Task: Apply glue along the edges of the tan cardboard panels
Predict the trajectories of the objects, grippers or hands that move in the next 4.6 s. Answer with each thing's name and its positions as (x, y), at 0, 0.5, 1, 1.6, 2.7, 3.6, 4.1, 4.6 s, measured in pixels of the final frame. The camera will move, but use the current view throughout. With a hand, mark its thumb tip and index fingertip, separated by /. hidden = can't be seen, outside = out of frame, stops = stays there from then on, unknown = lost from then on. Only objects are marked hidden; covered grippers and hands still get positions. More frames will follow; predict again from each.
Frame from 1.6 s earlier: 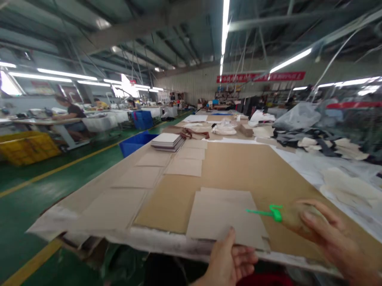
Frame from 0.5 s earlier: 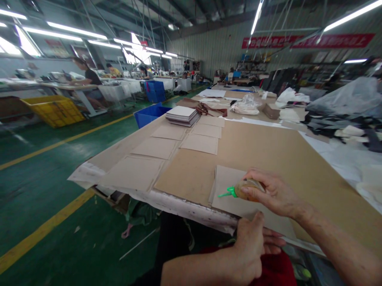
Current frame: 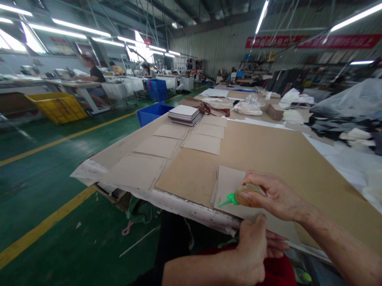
glue bottle with green nozzle: (248, 195) (248, 171) (247, 163) (280, 169) (312, 181) (345, 221) (356, 235) (374, 253)
left hand: (261, 214)/(265, 224) (256, 217)/(272, 230) (256, 216)/(279, 237) (260, 214)/(276, 233) (263, 212)/(273, 228) (264, 214)/(269, 224) (265, 213)/(270, 226) (266, 214)/(271, 228)
right hand: (243, 193)/(245, 196) (245, 170)/(249, 173) (243, 161)/(247, 164) (274, 166)/(280, 168) (306, 176)/(309, 179) (334, 215)/(337, 219) (344, 226)/(345, 231) (367, 247)/(362, 249)

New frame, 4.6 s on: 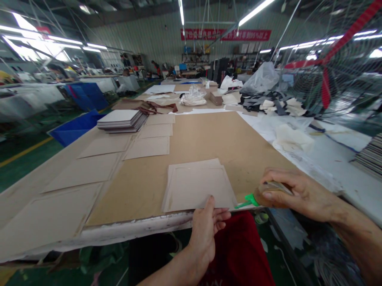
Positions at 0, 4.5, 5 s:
glue bottle with green nozzle: (270, 195) (282, 178) (281, 178)
tan cardboard panel: (198, 188) (135, 176) (135, 176)
tan cardboard panel: hidden (232, 202) (231, 190)
left hand: (212, 196)/(219, 206) (229, 220)/(234, 213) (222, 201)/(239, 202)
right hand: (266, 193)/(266, 195) (278, 180)/(286, 174) (286, 174)/(288, 173)

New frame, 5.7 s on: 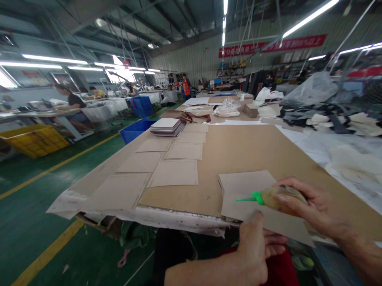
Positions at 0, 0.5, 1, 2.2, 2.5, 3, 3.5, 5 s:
glue bottle with green nozzle: (279, 199) (253, 195) (250, 202) (260, 168) (256, 167) (302, 174) (285, 172) (346, 209)
left hand: (256, 214)/(269, 221) (258, 215)/(264, 222) (260, 215)/(266, 222) (258, 212)/(266, 222) (259, 213)/(267, 222) (259, 212)/(269, 220) (261, 213)/(269, 220) (265, 213)/(270, 220)
right hand: (279, 195)/(276, 192) (248, 192)/(249, 194) (244, 200)/(250, 202) (255, 164)/(259, 168) (250, 165)/(254, 167) (295, 169)/(299, 170) (279, 169)/(284, 171) (338, 205)/(339, 205)

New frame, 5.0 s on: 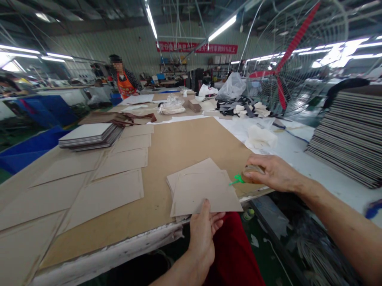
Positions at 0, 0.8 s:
glue bottle with green nozzle: (252, 175) (260, 181)
right hand: (247, 174)/(249, 173) (254, 180)/(255, 180)

